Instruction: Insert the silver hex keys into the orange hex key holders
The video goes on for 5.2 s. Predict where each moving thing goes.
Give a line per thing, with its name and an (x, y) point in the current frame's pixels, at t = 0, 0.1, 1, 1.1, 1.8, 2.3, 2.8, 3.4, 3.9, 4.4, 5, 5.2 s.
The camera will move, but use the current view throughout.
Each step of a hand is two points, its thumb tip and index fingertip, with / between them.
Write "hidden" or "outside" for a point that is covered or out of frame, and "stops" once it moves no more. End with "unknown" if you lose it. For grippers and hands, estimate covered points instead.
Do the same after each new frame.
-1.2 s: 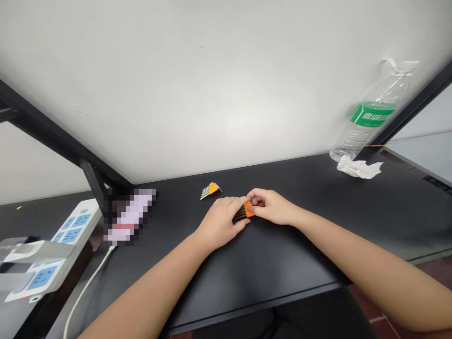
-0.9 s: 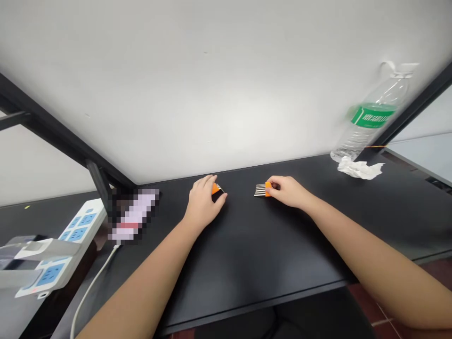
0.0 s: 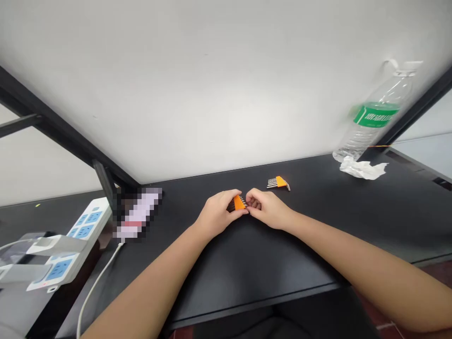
bunch of silver hex keys: hidden hidden hidden (248, 202) (250, 209) (247, 211) (247, 212) (248, 214) (249, 215) (253, 211) stops
right hand: (249, 209)/(249, 207) (250, 209)/(250, 206) (254, 206)/(250, 208) (259, 200)/(254, 202) (257, 209)/(253, 208) (259, 202)/(251, 199) (258, 213)/(256, 215) (252, 208)/(251, 209) (260, 208)/(262, 209) (261, 214)/(256, 213) (259, 214)/(251, 212) (252, 207)/(250, 207)

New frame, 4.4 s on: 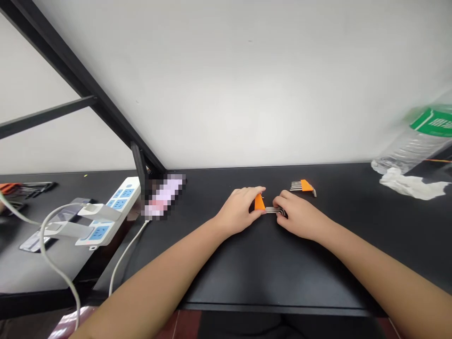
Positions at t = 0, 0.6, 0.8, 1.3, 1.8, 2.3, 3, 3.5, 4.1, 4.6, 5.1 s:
orange hex key holder: (259, 202) (260, 204) (263, 206) (257, 200) (257, 199) (265, 206) (258, 201) (266, 206) (256, 194) (256, 198) (253, 194)
bunch of silver hex keys: (274, 210) (272, 211) (274, 211) (274, 211) (270, 210) (271, 210) (273, 211) (273, 211) (273, 211) (272, 208) (277, 200)
left hand: (264, 212)/(266, 190) (265, 213)/(267, 192) (268, 215)/(271, 194) (261, 207)/(262, 188) (261, 207)/(262, 187) (269, 215)/(273, 193) (261, 207)/(264, 190) (270, 215)/(273, 193) (259, 203)/(261, 185) (258, 203)/(263, 185) (256, 201)/(259, 183)
right hand: (282, 214)/(276, 212) (280, 214)/(272, 211) (274, 205)/(272, 205) (289, 203)/(285, 203) (281, 214)/(279, 212) (273, 204)/(270, 204) (288, 208)/(283, 209) (274, 201)/(272, 200) (291, 205)/(284, 205) (279, 210)/(276, 207) (289, 207)/(289, 211)

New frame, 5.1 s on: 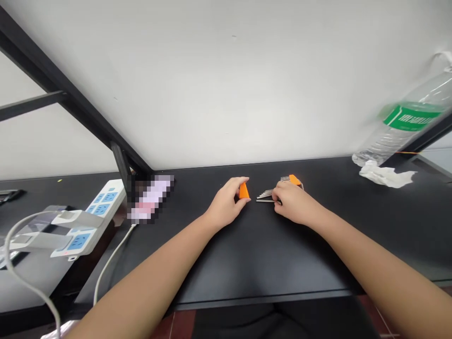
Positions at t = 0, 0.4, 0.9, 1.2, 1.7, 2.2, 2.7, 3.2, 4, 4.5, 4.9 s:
orange hex key holder: (244, 191) (245, 193) (246, 194) (249, 194) (247, 194) (246, 190) (244, 193) (245, 192) (248, 198) stops
large silver hex key: hidden (262, 198) (261, 197) (259, 199) (251, 204) (252, 200) (251, 201) (252, 201) (255, 207) stops
silver hex key: hidden hidden hidden hidden hidden hidden hidden hidden (273, 197) (265, 198) (260, 198)
left hand: (247, 198)/(249, 180) (248, 200)/(249, 180) (249, 201)/(251, 182) (251, 202)/(257, 184) (245, 200)/(253, 179) (245, 197)/(251, 182) (246, 198)/(250, 182) (247, 200)/(251, 185) (250, 204)/(254, 189) (252, 205)/(257, 189) (253, 207)/(256, 190)
right hand: (279, 202)/(278, 205) (277, 195)/(272, 198) (275, 194)/(267, 198) (264, 201)/(262, 202) (274, 201)/(272, 205) (271, 198)/(266, 196) (273, 197)/(272, 201) (271, 195)/(264, 197) (280, 198)/(274, 198) (277, 204)/(277, 208) (271, 200)/(266, 204)

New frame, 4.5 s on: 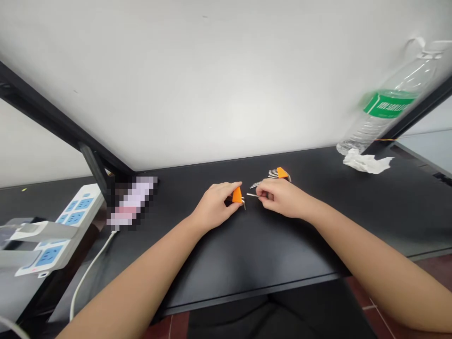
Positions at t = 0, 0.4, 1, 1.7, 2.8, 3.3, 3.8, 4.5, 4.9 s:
silver hex key: hidden hidden hidden (259, 193) (247, 200) hidden hidden hidden hidden
right hand: (265, 200)/(265, 204) (258, 196)/(254, 201) (257, 200)/(250, 200) (271, 193)/(271, 197) (255, 201)/(248, 205) (266, 187)/(262, 189) (267, 191)/(263, 191) (265, 199)/(265, 201) (259, 194)/(255, 199)

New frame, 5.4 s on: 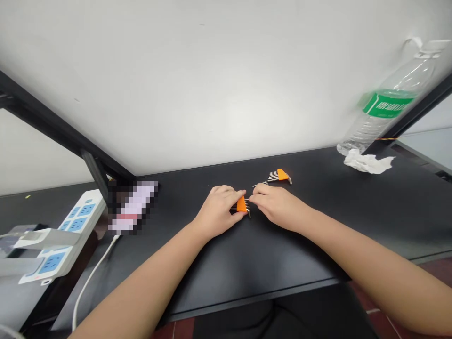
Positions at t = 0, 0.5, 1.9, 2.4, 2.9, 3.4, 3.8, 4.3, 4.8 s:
orange hex key holder: (242, 204) (245, 206) (241, 200) (245, 208) (243, 204) (242, 202) (242, 203) (250, 212) (232, 192)
large silver hex key: (249, 214) (252, 216) (249, 212) (253, 218) (250, 216) (249, 213) (249, 215) (256, 224) (238, 199)
thin silver hex key: (257, 185) (257, 185) (257, 185) (257, 185) (258, 183) (253, 194) (252, 196) hidden hidden
left hand: (243, 209)/(247, 193) (247, 214)/(250, 197) (244, 210)/(244, 193) (244, 213)/(248, 200) (245, 211)/(246, 195) (244, 211)/(246, 194) (244, 211)/(245, 194) (251, 223)/(256, 203) (233, 198)/(236, 180)
right hand: (258, 201)/(251, 207) (261, 201)/(256, 200) (259, 196)/(258, 202) (254, 204)/(248, 207) (269, 184)/(266, 187) (266, 199)/(266, 201) (265, 198)/(265, 202) (254, 202)/(255, 204) (287, 179)/(288, 175)

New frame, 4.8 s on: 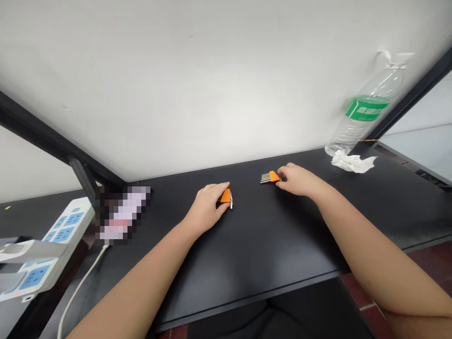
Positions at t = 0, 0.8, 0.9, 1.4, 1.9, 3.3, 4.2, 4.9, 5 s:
orange hex key holder: (274, 176) (234, 210) (233, 207) (236, 203) (230, 200) stops
orange hex key holder: (226, 196) (220, 186) stops
bunch of silver hex keys: hidden hidden hidden hidden (267, 195) (252, 205) stops
large silver hex key: hidden (244, 208) (250, 205) (279, 196) (279, 196) hidden hidden hidden hidden
left hand: (227, 202)/(230, 184) (239, 217)/(237, 204) (237, 215)/(237, 200) (239, 210)/(241, 193) (233, 207)/(234, 191) stops
right hand: (279, 182)/(280, 178) (254, 208)/(257, 212) (264, 204)/(268, 208) (249, 208)/(247, 206) (274, 191)/(277, 191) (264, 203)/(261, 203) (259, 201)/(260, 196) (260, 208)/(257, 207) (261, 207)/(256, 207)

